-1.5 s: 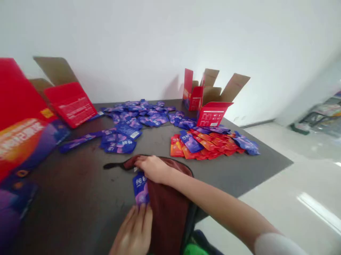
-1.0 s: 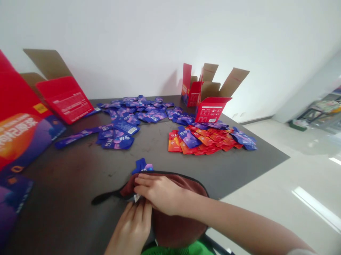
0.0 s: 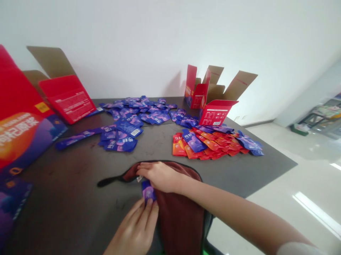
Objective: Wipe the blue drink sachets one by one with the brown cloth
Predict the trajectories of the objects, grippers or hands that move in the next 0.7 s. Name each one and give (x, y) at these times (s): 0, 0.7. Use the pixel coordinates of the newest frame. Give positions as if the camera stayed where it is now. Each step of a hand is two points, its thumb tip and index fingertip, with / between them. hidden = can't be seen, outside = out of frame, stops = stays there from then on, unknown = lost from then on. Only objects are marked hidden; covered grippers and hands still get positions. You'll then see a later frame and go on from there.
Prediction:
blue drink sachet: (149, 190) (152, 184)
right hand: (145, 176)/(138, 176) (147, 194)/(138, 191)

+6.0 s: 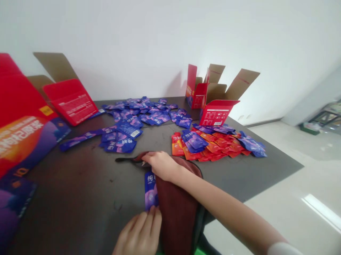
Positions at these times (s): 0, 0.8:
right hand: (150, 166)/(143, 165) (150, 170)/(137, 171)

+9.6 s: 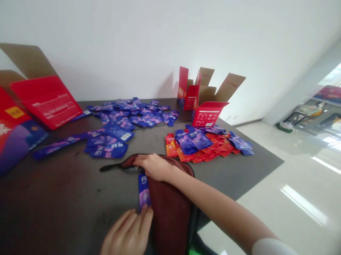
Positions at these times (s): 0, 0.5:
brown cloth with black trim: (169, 200) (274, 219)
blue drink sachet: (157, 157) (167, 122)
right hand: (143, 168)/(133, 167) (291, 226)/(284, 209)

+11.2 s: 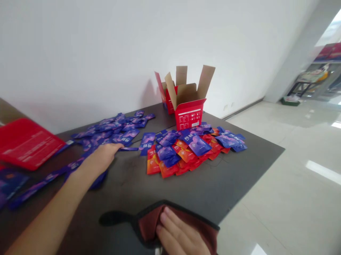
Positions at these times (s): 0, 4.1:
brown cloth with black trim: (173, 228) outside
right hand: (169, 245)/(158, 226) outside

